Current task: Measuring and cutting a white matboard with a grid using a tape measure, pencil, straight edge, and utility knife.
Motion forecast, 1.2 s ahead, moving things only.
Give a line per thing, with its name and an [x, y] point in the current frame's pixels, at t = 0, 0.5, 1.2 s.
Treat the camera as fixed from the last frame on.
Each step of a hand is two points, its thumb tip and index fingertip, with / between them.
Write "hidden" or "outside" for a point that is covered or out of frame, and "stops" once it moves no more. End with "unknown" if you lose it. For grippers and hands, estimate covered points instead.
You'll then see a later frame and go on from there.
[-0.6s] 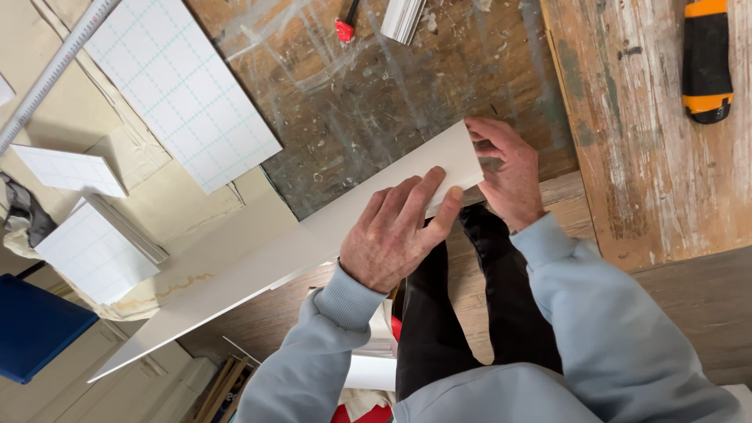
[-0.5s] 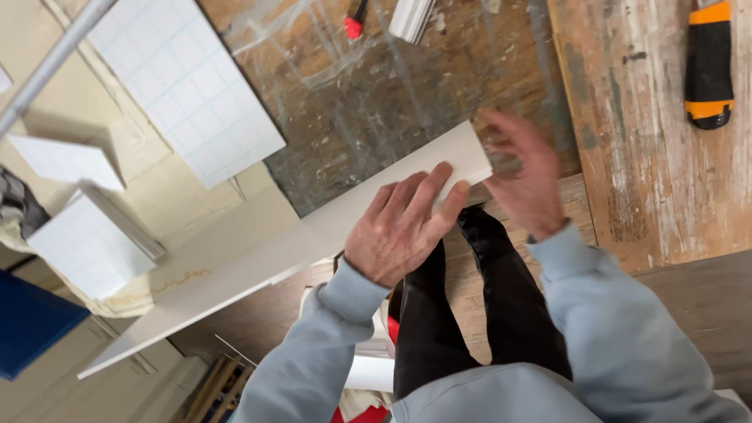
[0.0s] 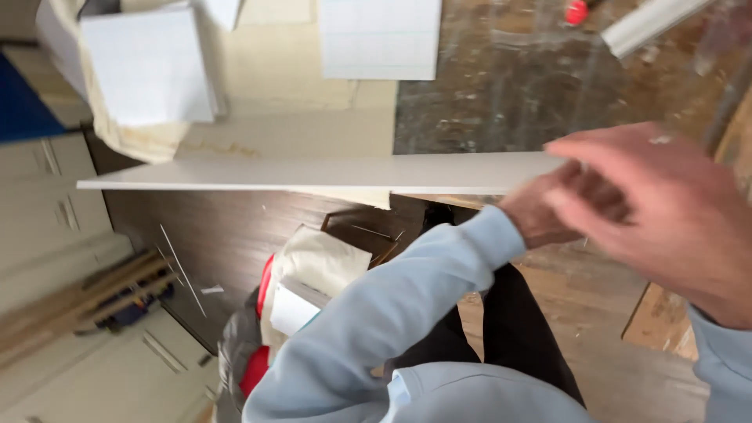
long white matboard strip: [347, 172] [318, 185] [234, 119]
left hand: [607, 217]/[625, 170] [611, 185]/[612, 176] [565, 272]/[590, 259]
right hand: [571, 179]/[573, 137] [438, 211]/[442, 199] [458, 162]/[467, 125]

